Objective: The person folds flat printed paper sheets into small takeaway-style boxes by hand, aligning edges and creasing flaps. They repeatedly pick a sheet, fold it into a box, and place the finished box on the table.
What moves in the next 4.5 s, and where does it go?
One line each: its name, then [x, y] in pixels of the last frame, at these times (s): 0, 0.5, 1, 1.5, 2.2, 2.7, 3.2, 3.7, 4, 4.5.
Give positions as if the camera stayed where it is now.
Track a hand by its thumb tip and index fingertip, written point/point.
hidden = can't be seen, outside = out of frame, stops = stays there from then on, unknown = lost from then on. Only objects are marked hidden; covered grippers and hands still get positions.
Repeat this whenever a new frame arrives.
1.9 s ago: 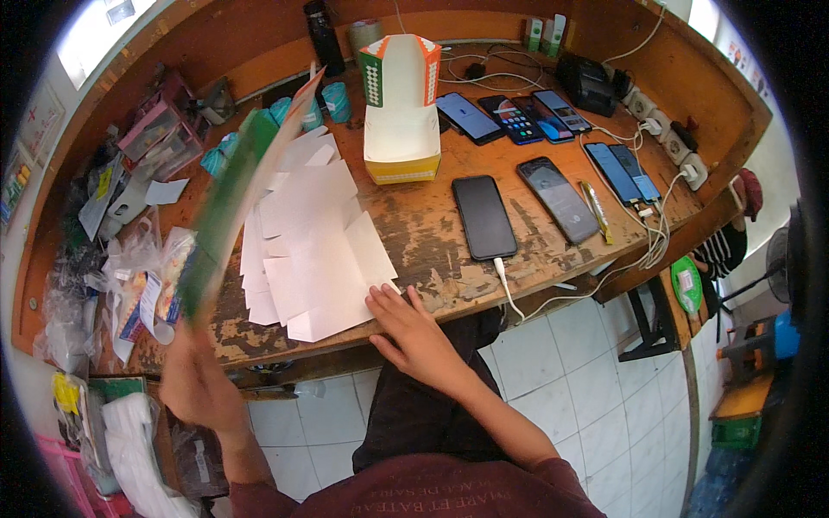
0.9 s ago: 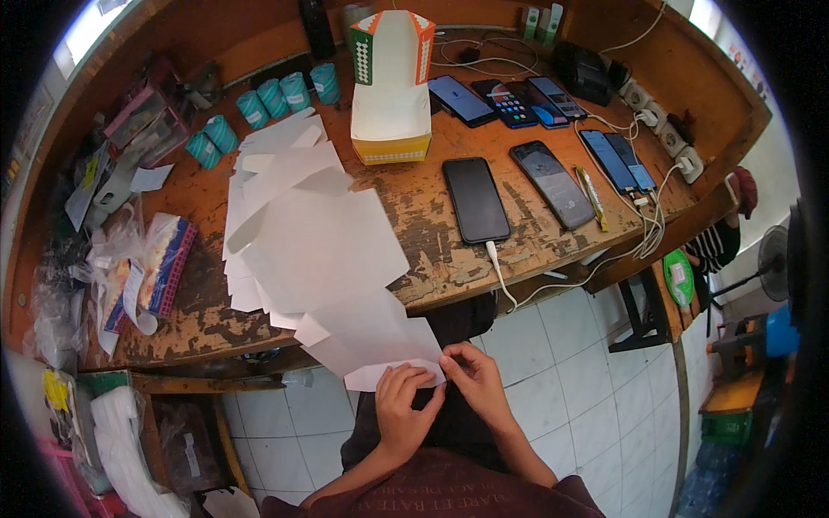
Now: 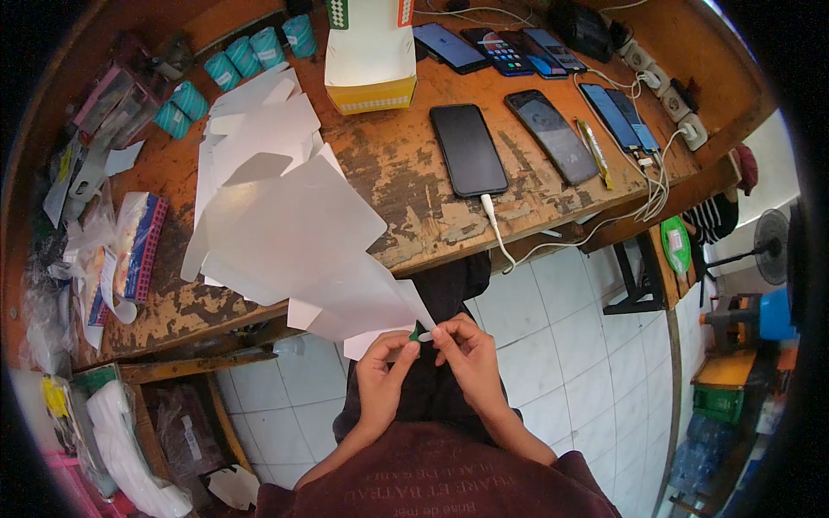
orange, green and white paper box blank: [308, 256] [316, 248] [319, 251] [312, 345] [334, 391] [323, 422] [333, 378] [394, 239] [384, 235] [475, 292]
left hand: [413, 347]/[414, 343] [421, 343]/[410, 331] [407, 324]/[398, 311] [349, 355]/[356, 376] [350, 396]/[348, 383] [382, 371]/[368, 348] [399, 341]/[398, 315] [370, 364]/[368, 361] [373, 349]/[376, 350] [395, 353]/[400, 348]
right hand: [434, 332]/[431, 336] [426, 342]/[425, 340] [422, 313]/[422, 298] [407, 402]/[391, 389] [410, 392]/[407, 387] [403, 393]/[400, 384] [414, 359]/[413, 339] [476, 268]/[481, 250] [422, 388]/[422, 369] [424, 362]/[424, 344]

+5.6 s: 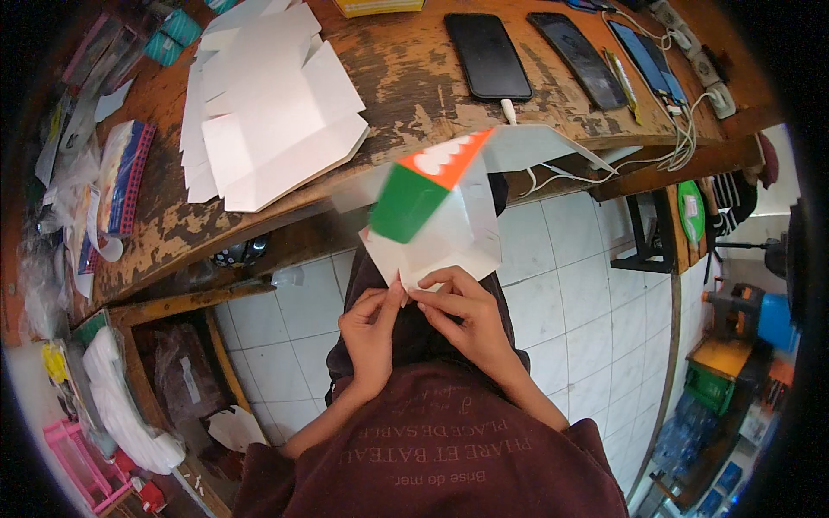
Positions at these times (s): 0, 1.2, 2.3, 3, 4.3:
orange, green and white paper box blank: [440, 201] [494, 315] [501, 274] [492, 282] [465, 293]
left hand: [401, 291]/[405, 293] [405, 315]/[405, 276] [406, 280]/[401, 270] [407, 295]/[403, 292] [410, 311]/[398, 299]
right hand: [426, 308]/[420, 294] [431, 310]/[439, 291] [454, 300]/[463, 281] [441, 297]/[448, 275] [419, 317]/[417, 295]

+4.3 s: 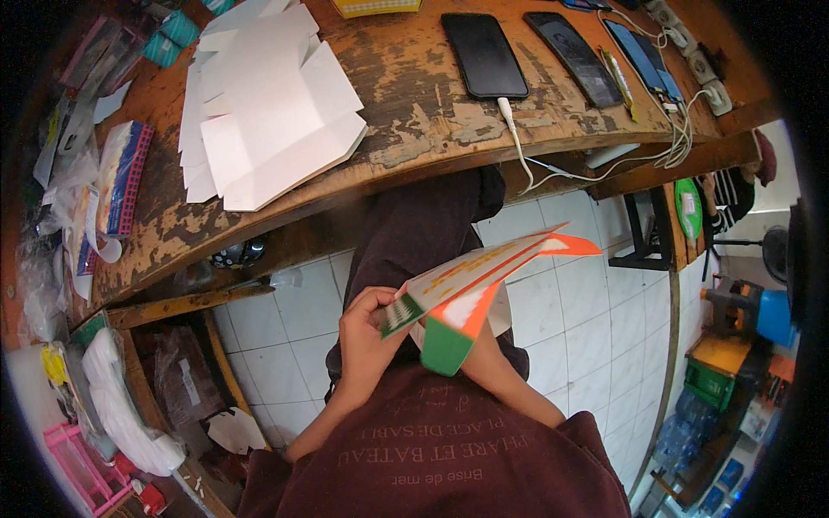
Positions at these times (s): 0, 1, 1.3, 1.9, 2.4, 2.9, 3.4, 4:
orange, green and white paper box blank: [464, 291] [460, 319] [468, 276] [455, 311] [433, 310] [431, 318] [428, 327] [437, 329]
left hand: [409, 310]/[398, 297] [417, 306]/[419, 276] [393, 298]/[410, 210] [422, 272]/[417, 258] [377, 284]/[382, 259] [375, 311]/[372, 288] [421, 293]/[416, 283] [428, 296]/[424, 289]
right hand: [419, 315]/[417, 294] [524, 296]/[578, 224] [515, 255]/[519, 221] [472, 257]/[468, 240] [472, 281]/[464, 253] [470, 285]/[454, 262] [460, 301]/[446, 275] [469, 292]/[463, 286]

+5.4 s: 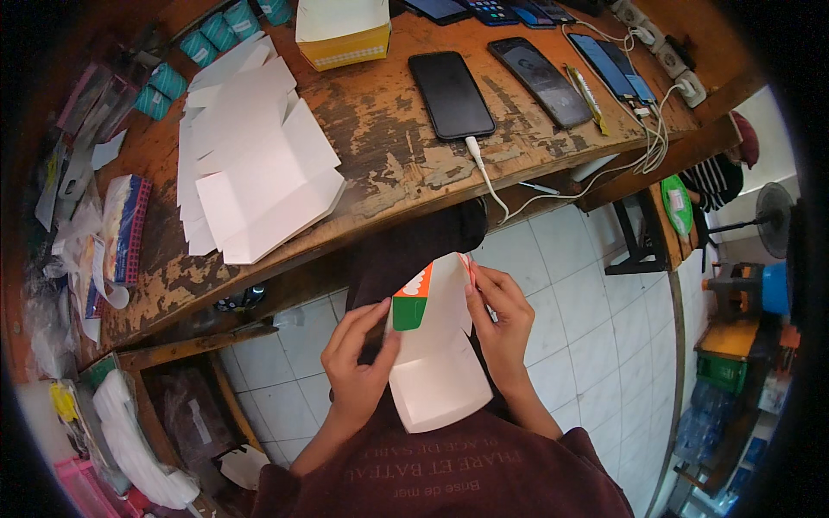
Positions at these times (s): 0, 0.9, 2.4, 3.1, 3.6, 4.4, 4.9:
orange, green and white paper box blank: [434, 343] [442, 338] [447, 332] [459, 331] [462, 327] [450, 335] [469, 325]
left hand: [393, 324]/[373, 303] [420, 337]/[411, 324] [429, 334]/[421, 322] [435, 343]/[427, 331] [430, 330]/[427, 315] [415, 344]/[384, 313] [439, 349]/[394, 288]
right hand: [473, 289]/[476, 264] [448, 312]/[456, 298] [448, 317]/[458, 308] [451, 336]/[454, 320] [450, 332]/[449, 320] [423, 346]/[419, 327] [439, 331]/[443, 316]

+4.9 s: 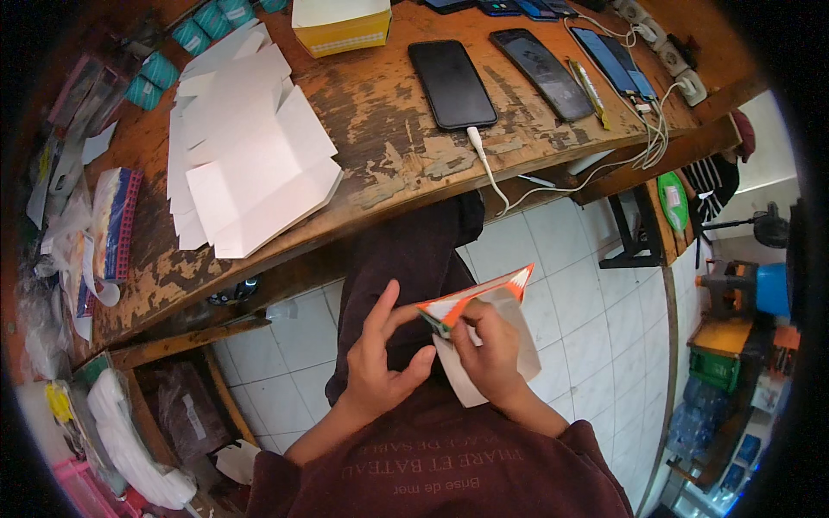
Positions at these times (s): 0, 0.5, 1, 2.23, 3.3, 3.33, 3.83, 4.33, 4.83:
orange, green and white paper box blank: [477, 324] [448, 338] [457, 339] outside outside outside outside stops
left hand: [441, 346]/[395, 283] [400, 311]/[400, 298] [403, 324]/[427, 301] [310, 25]/[292, 4] [361, 62]/[336, 30] [361, 61]/[335, 30] [263, 39]/[258, 33] unknown
right hand: [440, 327]/[445, 312] [497, 325]/[511, 286] [480, 330]/[477, 316] [405, 65]/[517, 3] [344, 35]/outside [343, 35]/outside [390, 15]/outside [402, 326]/[396, 291] [402, 321]/[394, 289]

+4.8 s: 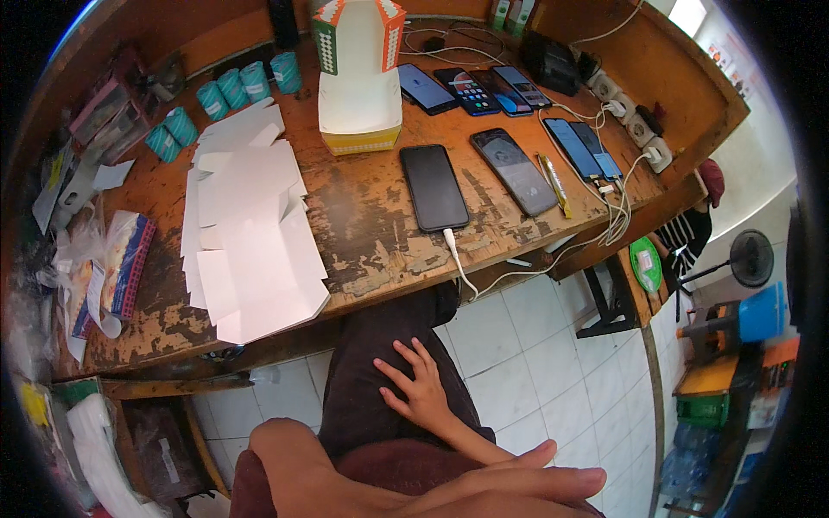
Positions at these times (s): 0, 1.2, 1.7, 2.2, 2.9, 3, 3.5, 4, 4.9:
flat white paper box blank: [254, 223] [254, 223] [254, 223] [254, 223] [254, 223] [254, 223] [254, 223] [254, 222] [305, 269]
right hand: [383, 390]/[377, 362] [385, 390]/[381, 363] [385, 391]/[380, 366] [384, 392]/[379, 367] [385, 394]/[380, 369] [383, 395]/[378, 371] [384, 401]/[375, 381] [374, 399]/[361, 384] [391, 324]/[384, 311]

